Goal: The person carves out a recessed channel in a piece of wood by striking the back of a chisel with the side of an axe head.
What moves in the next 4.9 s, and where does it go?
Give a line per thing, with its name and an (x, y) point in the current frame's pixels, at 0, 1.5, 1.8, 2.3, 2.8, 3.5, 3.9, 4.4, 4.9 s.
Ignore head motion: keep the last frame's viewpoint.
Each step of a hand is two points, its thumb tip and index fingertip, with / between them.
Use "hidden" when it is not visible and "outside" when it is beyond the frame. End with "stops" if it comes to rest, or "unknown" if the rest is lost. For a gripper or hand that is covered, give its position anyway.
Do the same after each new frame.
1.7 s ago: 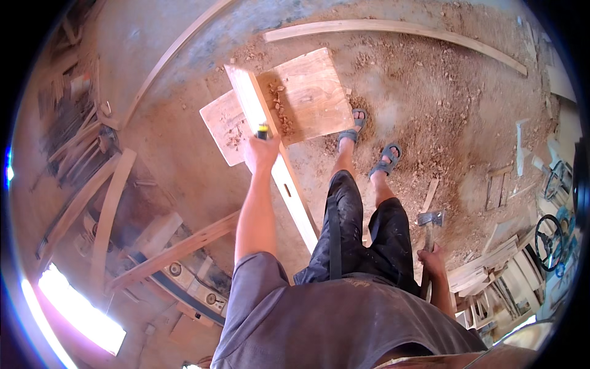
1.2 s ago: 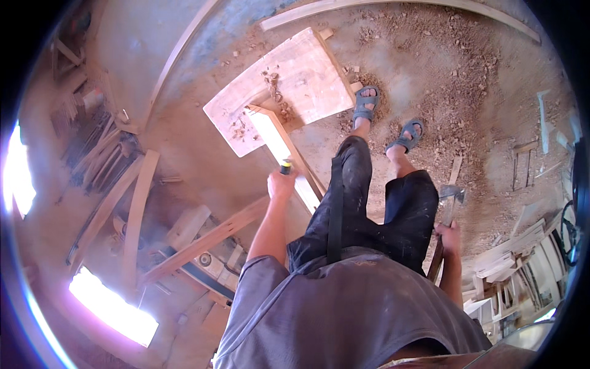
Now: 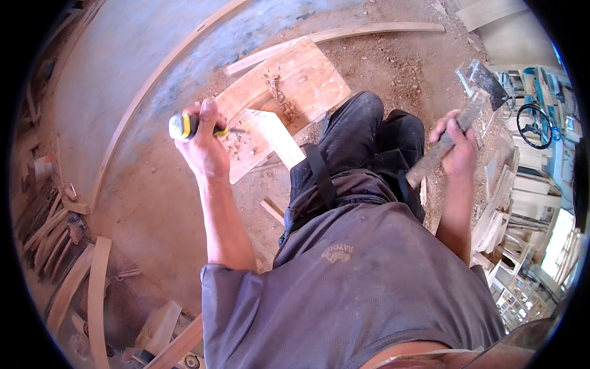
chisel with yellow and black handle: (210, 129) (240, 90) (227, 98) (225, 98) (227, 97) (229, 105) (210, 97) (225, 105) (226, 105)
axe with wooden handle: (464, 120) (380, 72) (349, 72) (253, 27) (253, 31) (266, 87) (287, 51) (294, 72) (296, 65)
left hand: (212, 102)/(214, 112) (260, 67)/(257, 81) (229, 72)/(227, 84) (224, 72)/(224, 84) (231, 70)/(230, 81) (254, 88)/(240, 83) (191, 74)/(198, 94) (217, 82)/(214, 95) (222, 83)/(218, 93)
right hand: (450, 120)/(450, 112) (357, 107)/(366, 103) (341, 113)/(344, 98) (300, 71)/(305, 38) (298, 78)/(298, 48) (303, 103)/(299, 77) (318, 95)/(323, 72) (321, 110)/(327, 93) (319, 105)/(324, 86)

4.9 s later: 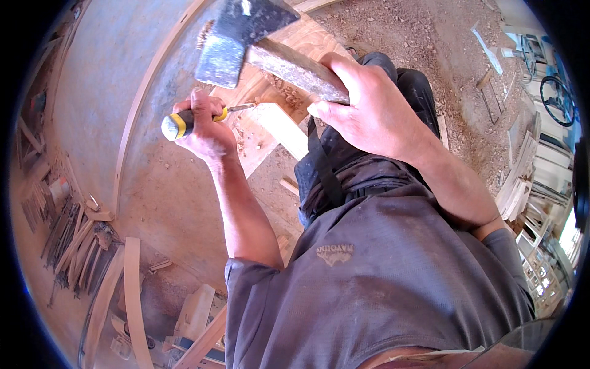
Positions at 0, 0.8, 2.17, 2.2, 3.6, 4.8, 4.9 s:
chisel with yellow and black handle: (212, 115) (208, 91) (211, 110) (212, 110) (232, 99) (256, 156) (256, 160)
axe with wooden handle: (277, 59) (228, 102) (246, 49) (234, 55) (364, 113) (413, 67) (416, 66)
pale wooden beam with angled end: (291, 137) (291, 137) (291, 137) (291, 137) (287, 138) (288, 155) (286, 157)
left hand: (200, 92)/(200, 104) (230, 80)/(225, 82) (220, 80)/(218, 87) (225, 79)/(221, 85) (251, 103)/(242, 109) (275, 149)/(266, 157) (272, 153)/(263, 161)
right hand: (315, 106)/(319, 79) (282, 102)/(273, 79) (305, 105)/(312, 74) (296, 108)/(304, 77) (374, 146)/(379, 131) (416, 85)/(417, 82) (419, 83)/(417, 81)

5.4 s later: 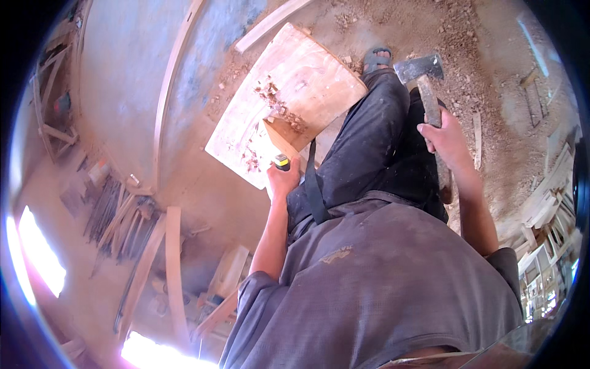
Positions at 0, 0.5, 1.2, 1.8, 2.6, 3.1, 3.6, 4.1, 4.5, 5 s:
chisel with yellow and black handle: (283, 165) (195, 187) (208, 159) (260, 133) (215, 162) (199, 175) (208, 164) (268, 136) (262, 130) (203, 158)
axe with wooden handle: (429, 100) (378, 126) (327, 149) (299, 128) (312, 138) (335, 142) (344, 135) (371, 129) (316, 136) (341, 136)
left hand: (297, 158)/(288, 165) (189, 182)/(178, 173) (192, 142)/(193, 149) (262, 122)/(257, 126) (228, 144)/(221, 153) (184, 166)/(185, 170) (218, 144)/(211, 153) (272, 128)/(266, 132) (268, 124)/(259, 127) (213, 144)/(203, 151)
right hand: (420, 124)/(426, 119) (369, 166)/(382, 157) (332, 191)/(344, 171) (309, 177)/(321, 153) (327, 184)/(336, 162) (343, 186)/(355, 168) (346, 182)/(359, 164) (343, 175)/(358, 163) (317, 184)/(325, 166) (342, 186)/(356, 168)

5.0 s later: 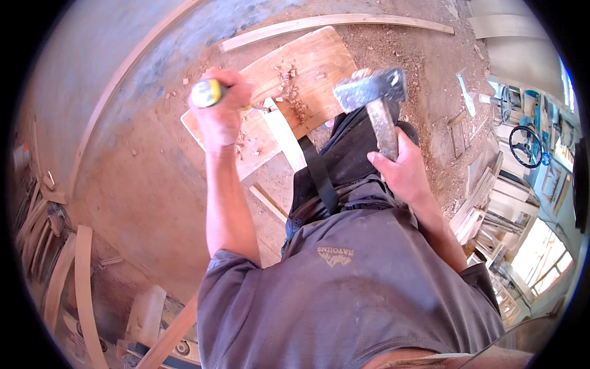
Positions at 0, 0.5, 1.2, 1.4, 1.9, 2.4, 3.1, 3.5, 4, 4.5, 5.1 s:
chisel with yellow and black handle: (221, 98) (233, 104) (244, 97) (242, 90) (302, 98) (314, 95) (226, 125) (238, 107) (246, 102) hidden hidden
axe with wooden handle: (378, 111) (376, 122) (380, 112) (404, 92) (400, 96) (463, 118) (390, 146) (420, 131) (383, 128) (297, 88) (321, 95)
left hand: (244, 85)/(233, 85) (232, 81)/(228, 88) (239, 66)/(239, 77) (254, 58)/(249, 73) (327, 89)/(313, 76) (334, 84)/(323, 86) (226, 100)/(226, 111) (220, 79)/(219, 96) (236, 72)/(235, 87) (268, 71)/(263, 76) (294, 80)/(287, 77)
right hand: (374, 154)/(381, 142) (376, 162)/(383, 148) (377, 153)/(384, 142) (383, 132)/(392, 122) (386, 135)/(395, 121) (394, 140)/(408, 123) (388, 180)/(395, 167) (389, 157)/(398, 152) (376, 157)/(380, 147) (344, 106)/(342, 86) (353, 122)/(359, 106)

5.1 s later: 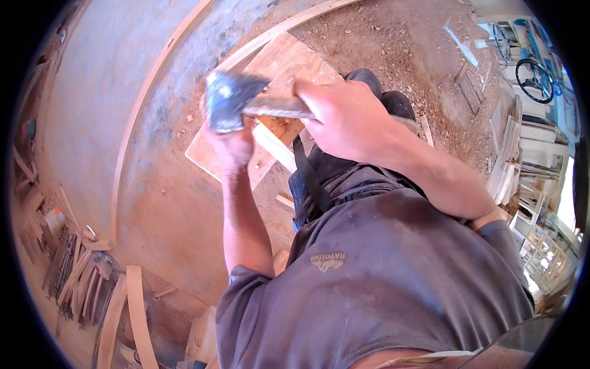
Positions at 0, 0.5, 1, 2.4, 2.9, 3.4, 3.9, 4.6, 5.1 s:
chisel with yellow and black handle: hidden (205, 129) (214, 123) (213, 131) (217, 148) (204, 131) (211, 129) (238, 110) (235, 124)
axe with wooden handle: (267, 106) (339, 109) (330, 102) (292, 91) (376, 124) (358, 124) (354, 124) (255, 98) (260, 102)
left hand: (250, 99)/(244, 99) (186, 107)/(188, 121) (202, 101)/(203, 114) (215, 109)/(211, 113) (250, 131)/(238, 135) (185, 126)/(189, 126) (221, 111)/(221, 114) (251, 95)/(249, 100) (251, 103)/(248, 102)
right hand: (307, 118)/(306, 102) (351, 138)/(354, 122) (342, 130)/(344, 115) (318, 115)/(318, 93) (378, 148)/(385, 141) (368, 149)/(372, 136) (365, 150)/(368, 136) (304, 108)/(295, 93) (302, 117)/(300, 95)

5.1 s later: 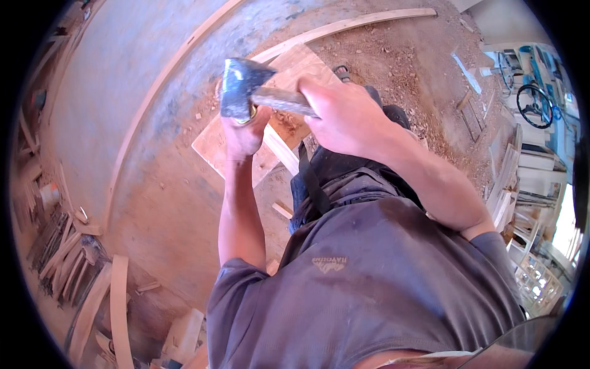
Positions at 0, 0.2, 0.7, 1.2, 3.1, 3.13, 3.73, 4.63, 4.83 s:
chisel with yellow and black handle: (246, 117) (203, 147) (211, 119) (227, 107) (221, 117) (221, 117) (225, 105) (190, 144) (213, 125)
axe with wooden handle: (273, 98) (324, 107) (347, 132) (352, 123) (330, 106) (330, 106) (240, 34) (347, 123) (353, 131)
left hand: (263, 100)/(260, 98) (180, 142)/(181, 148) (199, 101)/(195, 104) (230, 82)/(224, 91) (214, 94)/(207, 104) (214, 94)/(207, 104) (241, 87)/(238, 95) (171, 129)/(166, 136) (205, 116)/(189, 111)
right hand: (309, 116)/(309, 96) (341, 135)/(343, 119) (357, 159)/(359, 144) (359, 153)/(362, 140) (341, 137)/(344, 118) (341, 136)/(344, 118) (290, 85)/(286, 58) (356, 151)/(359, 138) (361, 159)/(364, 145)

